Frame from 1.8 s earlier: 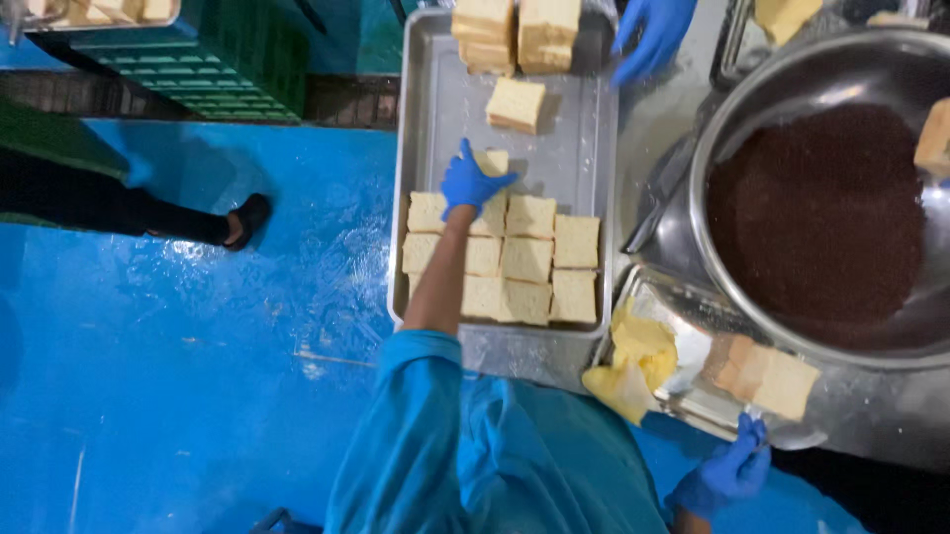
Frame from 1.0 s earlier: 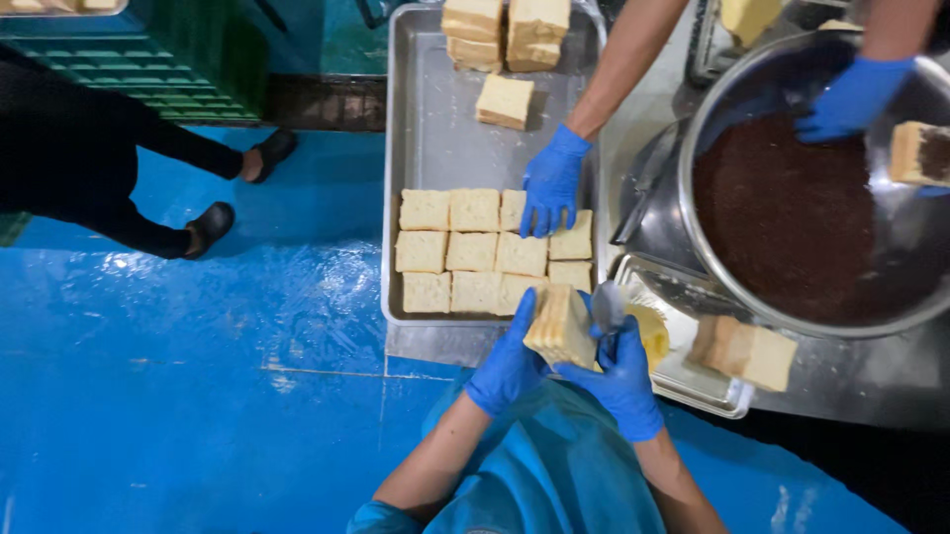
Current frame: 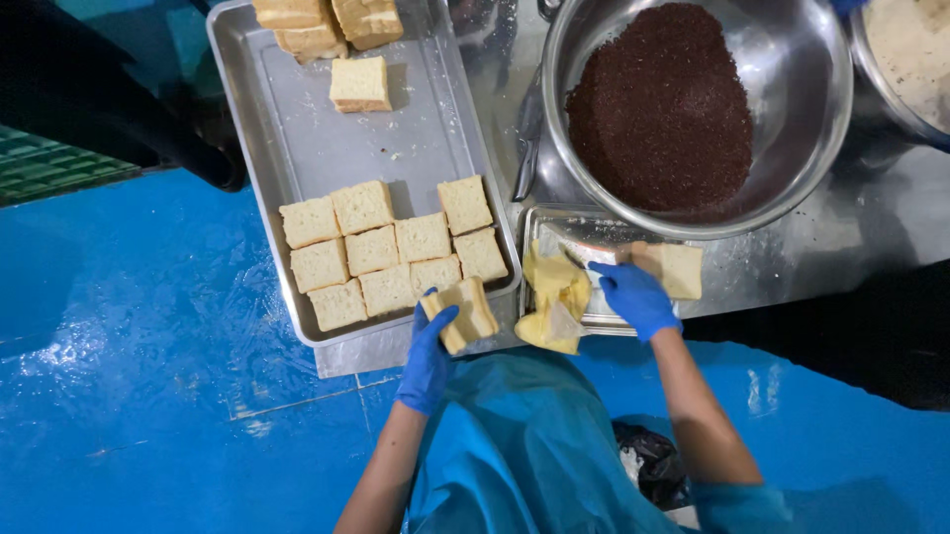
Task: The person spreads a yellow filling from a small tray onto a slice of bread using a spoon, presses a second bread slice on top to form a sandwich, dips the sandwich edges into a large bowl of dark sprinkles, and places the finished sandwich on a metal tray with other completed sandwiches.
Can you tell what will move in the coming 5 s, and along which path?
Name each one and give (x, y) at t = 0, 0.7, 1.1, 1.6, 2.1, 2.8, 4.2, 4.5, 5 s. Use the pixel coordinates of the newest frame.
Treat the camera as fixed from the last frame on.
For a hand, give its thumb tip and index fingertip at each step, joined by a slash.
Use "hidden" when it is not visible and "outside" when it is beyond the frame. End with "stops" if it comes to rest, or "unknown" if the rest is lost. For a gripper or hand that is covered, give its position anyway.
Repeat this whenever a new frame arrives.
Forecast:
metal spoon: (591, 267) (561, 254) (566, 266) (543, 295) (536, 291) (572, 296) (490, 306) (482, 292) (480, 293)
thick split bread slice: (460, 314) (461, 331) (470, 317) (481, 298) (509, 302) (480, 270) (476, 262) (476, 263) (451, 261)
left hand: (452, 312)/(440, 287) (448, 321)/(443, 288) (454, 315)/(446, 285) (471, 299)/(449, 272) (496, 301)/(480, 273) (465, 268)/(455, 251) (416, 260)/(434, 227) (417, 263)/(435, 233) (396, 271)/(408, 237)
right hand: (599, 283)/(593, 268) (582, 256)/(573, 255) (596, 268)/(583, 267) (590, 309)/(565, 293) (579, 337)/(547, 299) (597, 309)/(580, 298) (535, 319)/(500, 304) (533, 315)/(493, 290) (522, 324)/(486, 295)

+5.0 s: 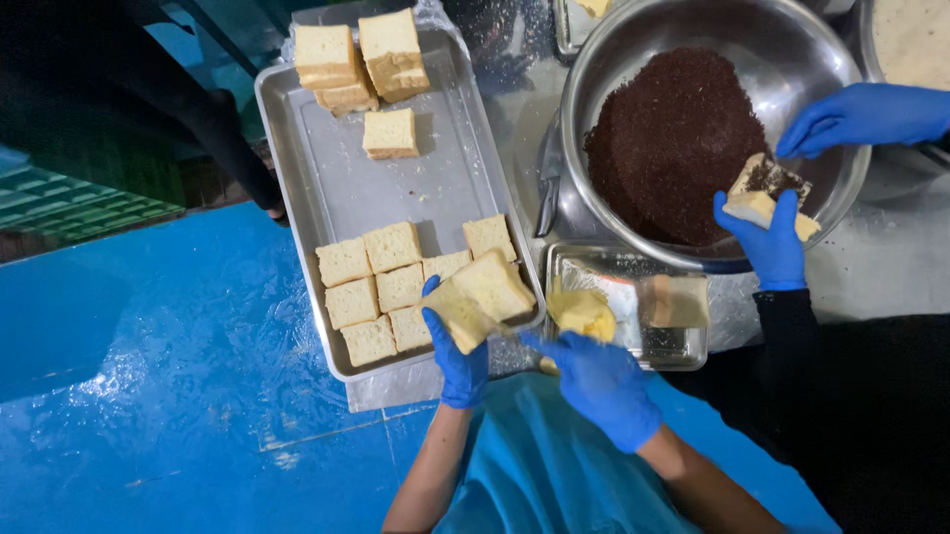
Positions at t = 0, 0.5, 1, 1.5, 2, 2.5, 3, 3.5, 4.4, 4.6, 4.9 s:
metal spoon: (508, 332) (496, 331) (569, 327) (656, 326) (746, 309) (777, 355) (720, 360) (673, 341) (593, 310) (614, 303) (620, 308)
thick split bread slice: (478, 300) (504, 307) (527, 324) (592, 337) (712, 305) stops
thick split bread slice: (343, 263) (343, 263) (343, 263) (343, 263) (343, 263) (343, 263) (361, 255) (359, 231) (537, 334) (505, 344) (480, 356)
left hand: (428, 313)/(438, 279) (446, 318)/(463, 284) (478, 325)/(495, 301) (546, 318)/(555, 290) (719, 322)/(690, 272) (486, 269)/(470, 247) (360, 288)/(380, 216) (381, 238)/(343, 188) (515, 343)/(527, 309) (485, 349)/(490, 330) (460, 369)/(463, 340)
right hand: (550, 363)/(513, 335) (562, 369)/(523, 343) (619, 377)/(588, 337) (632, 381)/(636, 335) (713, 320)/(722, 303) (745, 361)/(742, 349) (700, 373)/(700, 352) (619, 379)/(618, 357) (581, 349)/(585, 327) (618, 326)/(608, 307) (648, 305)/(631, 296)

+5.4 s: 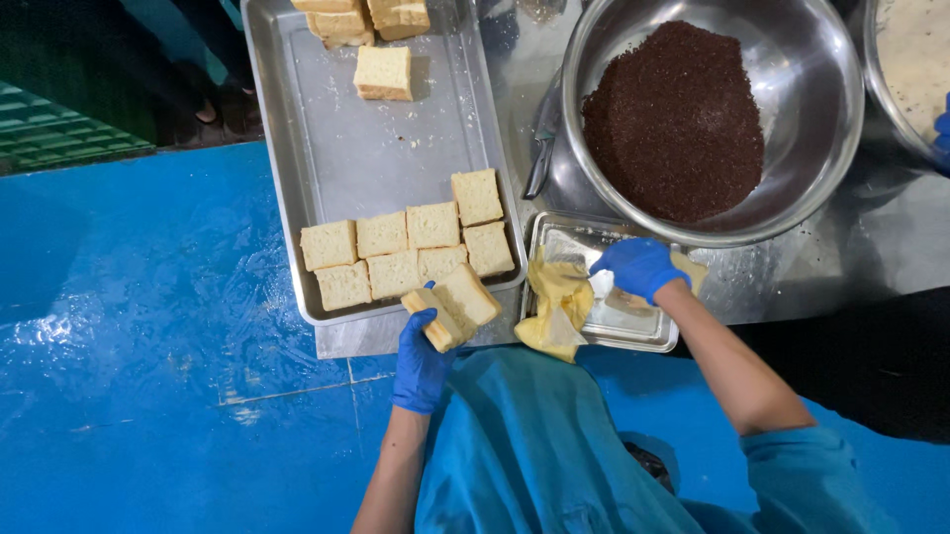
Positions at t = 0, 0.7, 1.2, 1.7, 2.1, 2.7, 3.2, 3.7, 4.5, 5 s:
metal spoon: (594, 270) (579, 277) (531, 280) (596, 257) (569, 283) (544, 318) (569, 274) (564, 300) (488, 260) (471, 272)
thick split bread slice: (451, 307) (479, 282) (502, 288) (476, 284) (474, 274) (485, 272) (475, 275) (463, 262) (475, 254) (472, 251)
left hand: (430, 317)/(431, 286) (459, 289)/(453, 251) (490, 295)/(479, 256) (456, 289)/(455, 258) (450, 280)/(455, 246) (468, 277)/(464, 241) (447, 277)/(452, 264) (432, 261)/(433, 227) (422, 250)/(439, 216) (413, 249)/(434, 216)
right hand: (616, 276)/(591, 272) (614, 284)/(586, 278) (570, 319)/(537, 290) (615, 262)/(599, 253) (610, 279)/(585, 280) (588, 322)/(555, 302) (600, 271)/(574, 269) (611, 288)/(587, 298) (537, 299)/(502, 271) (536, 299)/(493, 278)

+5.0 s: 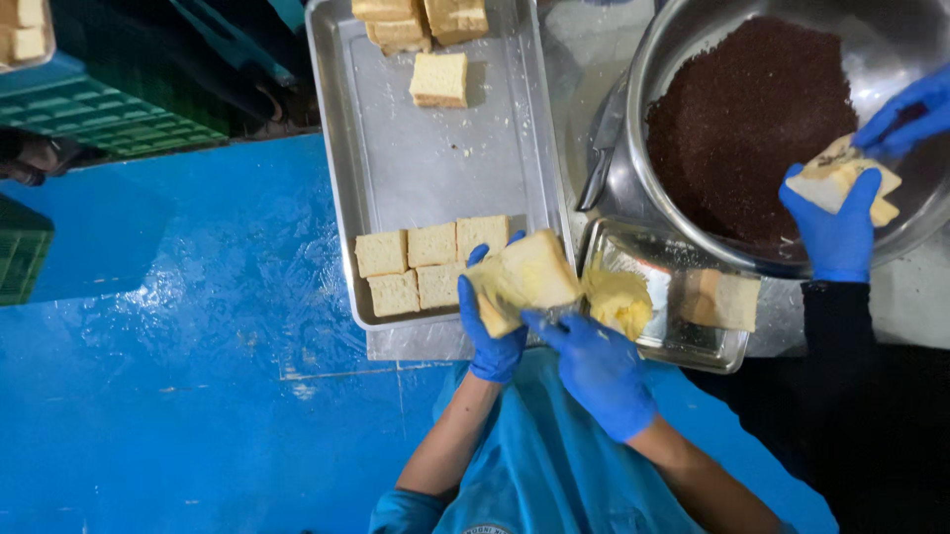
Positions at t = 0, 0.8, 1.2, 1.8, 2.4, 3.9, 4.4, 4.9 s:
metal spoon: (520, 309) (517, 310) (513, 315) (564, 379) (657, 332) (746, 373) (685, 346) (615, 289)
thick split bread slice: (521, 280) (507, 286) (506, 296) (522, 322) (666, 327) (741, 313) stops
thick split bread slice: (539, 256) (539, 256) (539, 256) (539, 256) (539, 256) (546, 270) (571, 297) (575, 308)
left hand: (462, 282)/(484, 248) (456, 284)/(475, 254) (450, 290)/(472, 257) (447, 295)/(495, 258) (612, 331)/(607, 293) (548, 288)/(571, 228) (550, 280)/(568, 272) (587, 356)/(561, 287)
right hand: (585, 340)/(541, 316) (582, 339)/(541, 310) (576, 354)/(532, 321) (609, 410)/(592, 389) (614, 351)/(628, 337) (709, 356)/(720, 346) (641, 359)/(665, 332) (583, 336)/(587, 300)

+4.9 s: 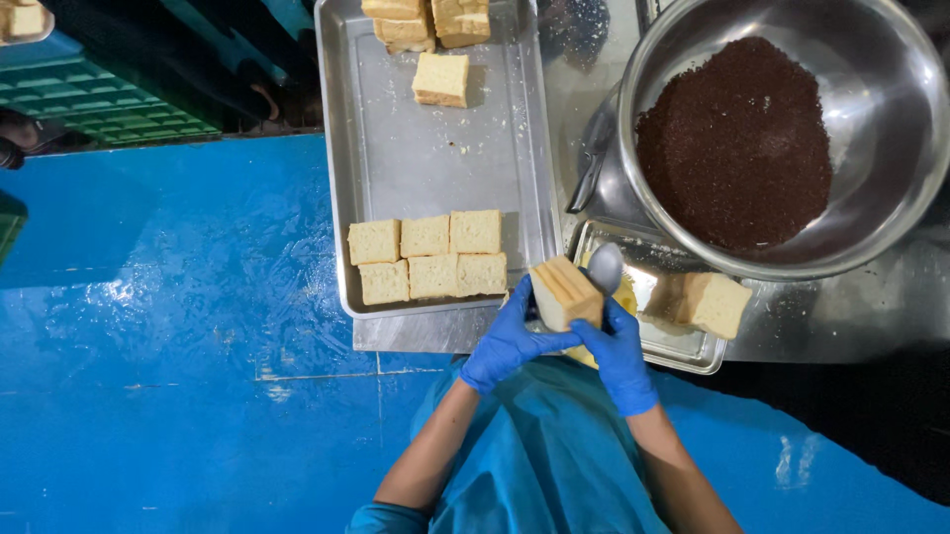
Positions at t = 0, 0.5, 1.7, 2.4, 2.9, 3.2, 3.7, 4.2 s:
metal spoon: (604, 277) (580, 273) (599, 273) (610, 265) (594, 288) (614, 296) (615, 309) (549, 338)
thick split bread slice: (566, 294) (550, 302) (502, 303) (490, 315) (504, 315) (503, 318) (510, 324) (519, 321)
left hand: (576, 337)/(552, 273) (520, 324)/(553, 279) (482, 313)/(478, 282) (472, 326)/(456, 284) (480, 325)/(474, 290) (483, 325)/(476, 289) (490, 328)/(484, 289) (511, 326)/(498, 287)
right hand: (572, 322)/(577, 289) (576, 323)/(567, 286) (606, 311)/(601, 287) (642, 273)/(625, 269) (635, 279)/(611, 282) (652, 292)/(627, 298) (659, 316)/(626, 308) (588, 352)/(559, 329)

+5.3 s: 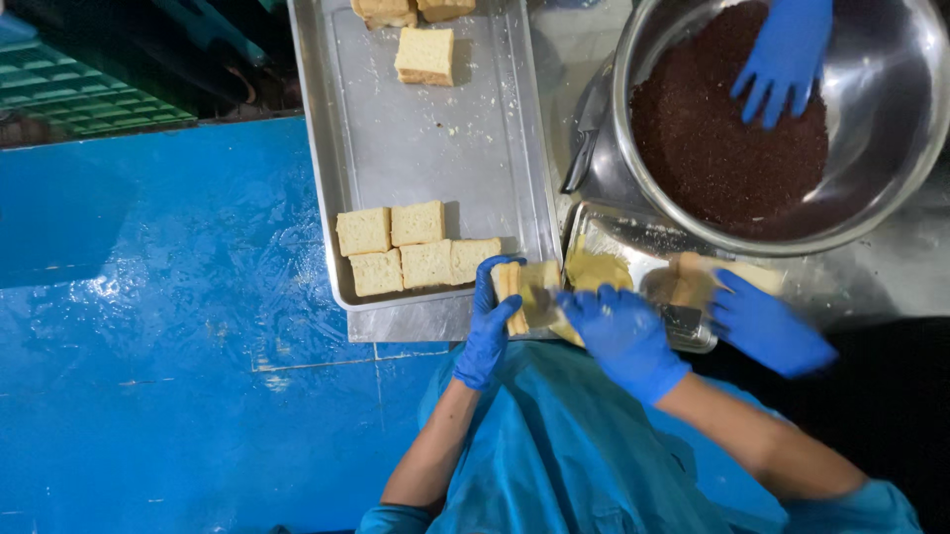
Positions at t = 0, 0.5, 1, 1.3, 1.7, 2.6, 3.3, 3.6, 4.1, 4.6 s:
metal spoon: (549, 298) (561, 318) (625, 253) (608, 278) (596, 297) (489, 293) (595, 280) (581, 307) (487, 326) (522, 329)
thick split bread slice: (527, 295) (532, 298) (491, 284) (482, 281) (476, 276) (479, 280) (466, 282) (464, 279) (470, 286) (481, 294)
left hand: (517, 301)/(506, 263) (509, 295)/(503, 258) (460, 287)/(461, 253) (443, 286)/(455, 259) (437, 276)/(453, 259) (429, 299)/(437, 260) (419, 300)/(429, 265) (416, 300)/(425, 263) (424, 301)/(433, 261) (431, 309)/(443, 267)
right hand: (601, 323)/(577, 297) (608, 336)/(586, 315) (640, 263)/(634, 256) (639, 282)/(613, 276) (633, 294)/(611, 294) (538, 327)/(498, 307) (620, 281)/(608, 274) (626, 312)/(601, 307) (538, 346)/(499, 320) (545, 349)/(497, 329)

